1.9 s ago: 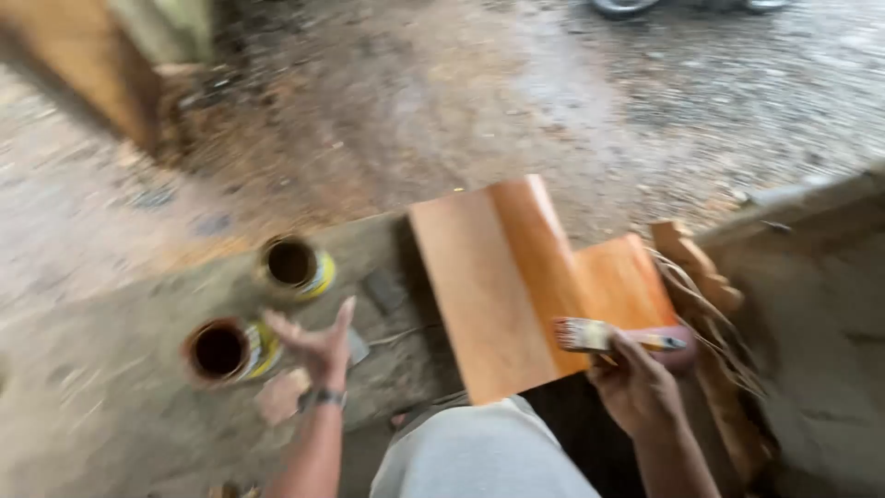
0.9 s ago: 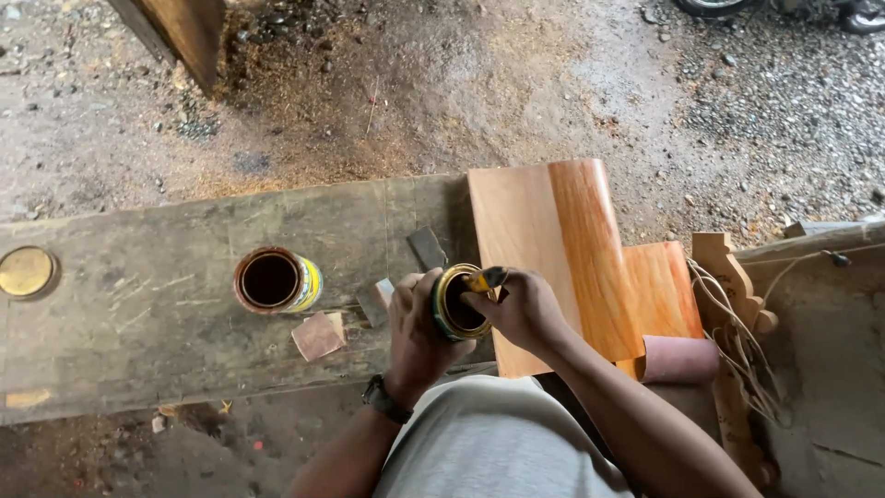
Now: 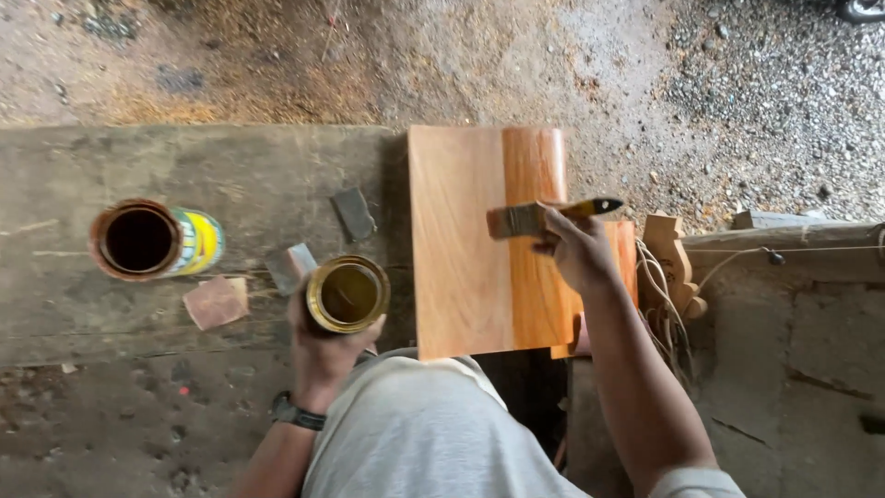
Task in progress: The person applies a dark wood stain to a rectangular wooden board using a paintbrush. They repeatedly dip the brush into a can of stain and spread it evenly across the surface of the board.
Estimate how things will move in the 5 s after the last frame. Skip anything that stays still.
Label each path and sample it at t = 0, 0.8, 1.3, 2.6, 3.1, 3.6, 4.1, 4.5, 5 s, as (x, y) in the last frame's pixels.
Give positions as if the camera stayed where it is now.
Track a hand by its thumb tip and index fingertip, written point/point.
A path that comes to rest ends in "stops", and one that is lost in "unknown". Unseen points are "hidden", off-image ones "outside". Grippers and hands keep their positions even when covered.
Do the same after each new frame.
paintbrush with yellow and black handle: (553, 216) (501, 191) (518, 330) (514, 296) (522, 365) (520, 391) (513, 296) (504, 124) (502, 136)
small open can with gold rim: (346, 295) (335, 312) (334, 309) stops
left hand: (383, 315)/(327, 276) (367, 324)/(303, 295) (366, 320)/(305, 293) (373, 319)/(307, 290) stops
right hand: (546, 208)/(543, 209) (506, 191)/(508, 196) (517, 332)/(521, 337) (510, 304)/(503, 289) (518, 367)/(508, 353) (516, 390)/(507, 377) (509, 303)/(512, 300) (500, 134)/(499, 133) (503, 137)/(494, 124)

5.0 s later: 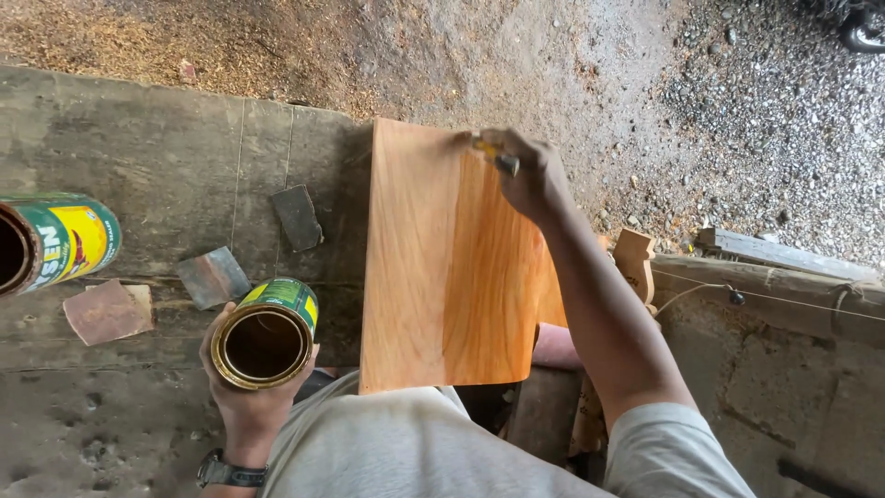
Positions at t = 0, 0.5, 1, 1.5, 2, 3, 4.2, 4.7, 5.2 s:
paintbrush with yellow and black handle: (489, 151) (489, 171) (490, 231) (502, 100) (477, 370) (510, 153) (461, 354) (477, 464) (472, 473)
small open can with gold rim: (264, 339) (266, 339) (264, 339) (261, 337) (262, 335) (259, 337) (257, 332) (255, 325) (254, 311)
left hand: (313, 353)/(223, 315) (314, 352)/(225, 313) (314, 354)/(225, 314) (311, 351)/(226, 313) (313, 350)/(233, 314) (311, 348)/(230, 320) (307, 344)/(223, 315) (293, 348)/(216, 323) (291, 334)/(229, 301)
right hand: (491, 151)/(483, 136) (500, 169)/(478, 155) (491, 232)/(489, 240) (488, 104)/(488, 105) (492, 371)/(464, 362) (499, 154)/(495, 141) (454, 356)/(445, 350) (466, 464)/(466, 456) (470, 493)/(460, 465)

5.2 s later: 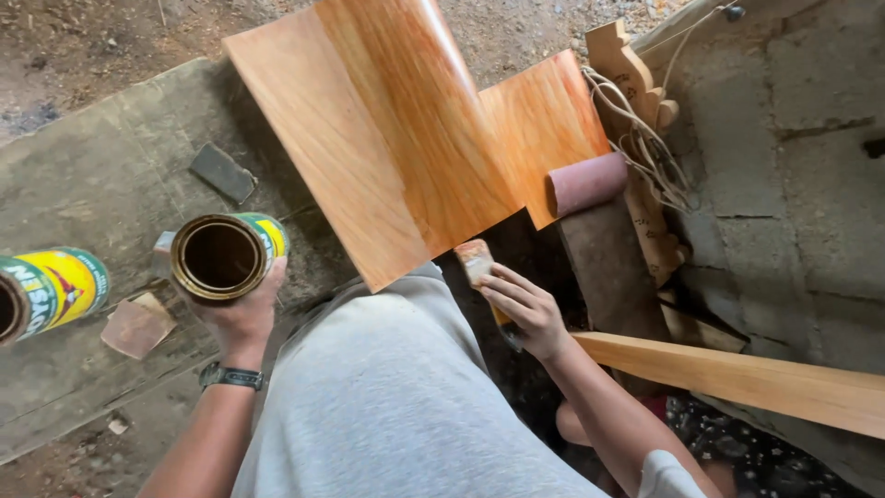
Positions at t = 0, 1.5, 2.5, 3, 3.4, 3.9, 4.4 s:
paintbrush with yellow and black handle: (491, 290) (501, 275) (290, 229) (353, 167) (365, 122) (287, 187) (339, 123)
small open can with gold rim: (227, 256) (226, 249) (296, 249) (266, 237) (252, 236) (291, 218) (289, 228)
left hand: (280, 266)/(192, 253) (280, 264)/(207, 239) (305, 289)/(233, 233) (283, 266)/(192, 217) (277, 252)/(183, 225) (311, 243)/(226, 204) (311, 256)/(226, 212)
right hand: (497, 307)/(477, 290) (491, 263)/(500, 269) (274, 254)/(282, 229) (339, 162)/(349, 163) (368, 110)/(367, 124) (280, 216)/(286, 196) (334, 138)/(337, 130)

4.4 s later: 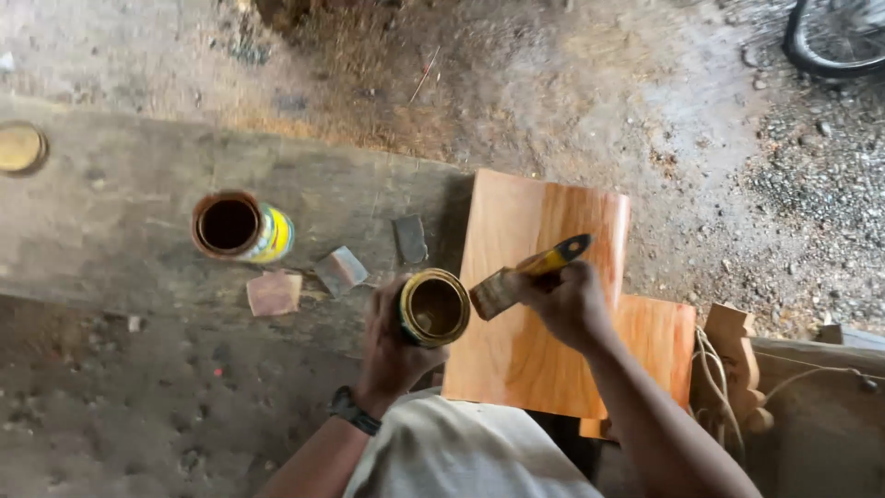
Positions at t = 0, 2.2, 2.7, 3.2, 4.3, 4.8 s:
paintbrush with yellow and black handle: (528, 273) (540, 241) (548, 207) (527, 359) (557, 146) (592, 145)
small open can with gold rim: (433, 308) (383, 293) stops
right hand: (519, 280)/(522, 274) (545, 243)/(530, 227) (544, 210)/(536, 195) (525, 348)/(513, 340) (545, 155)/(544, 147) (572, 155)/(573, 143)

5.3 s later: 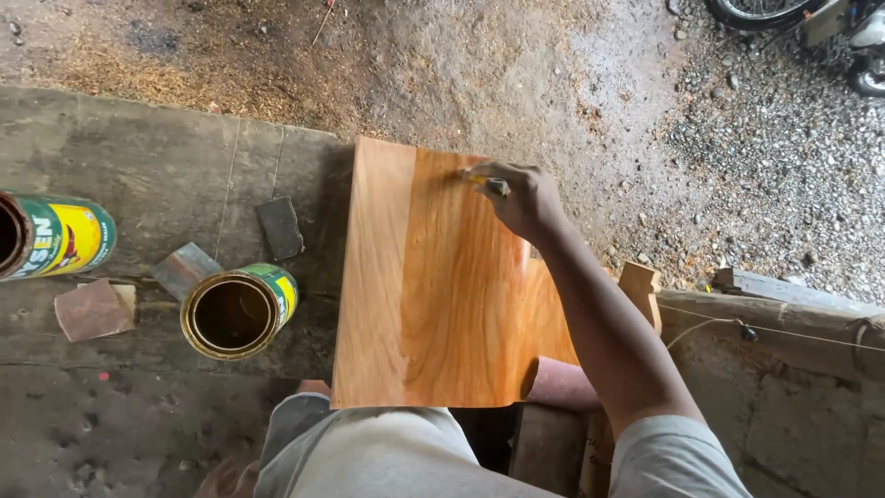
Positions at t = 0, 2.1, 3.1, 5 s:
paintbrush with yellow and black handle: (484, 180) (524, 176) (534, 137) (393, 273)
left hand: (261, 455)/(235, 461) (266, 443)/(244, 448) (224, 392)/(190, 376) unknown
right hand: (472, 183)/(467, 170) (510, 182)/(516, 167) (517, 139)/(527, 128) (401, 284)/(384, 263)

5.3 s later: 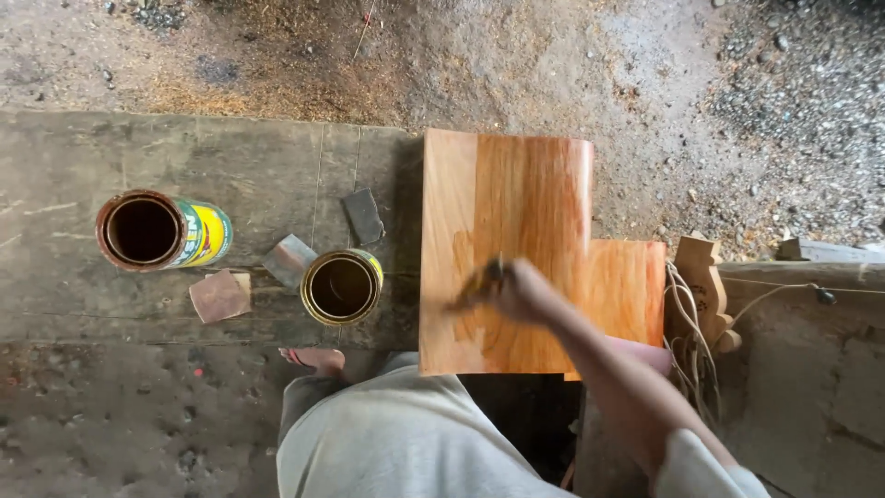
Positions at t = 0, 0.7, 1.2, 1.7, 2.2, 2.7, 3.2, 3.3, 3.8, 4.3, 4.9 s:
paintbrush with yellow and black handle: (477, 288) (474, 357) (480, 373) (486, 407) (488, 426) (499, 355) (505, 331) (506, 333) (509, 315) (472, 351) (479, 315)
right hand: (474, 289)/(472, 285) (473, 355)/(468, 351) (486, 363)/(466, 354) (483, 398)/(471, 385) (484, 428)/(476, 408) (484, 364)/(489, 356) (491, 340)/(491, 331) (495, 342)/(496, 333) (488, 323)/(486, 313) (464, 356)/(463, 346) (470, 325)/(468, 313)

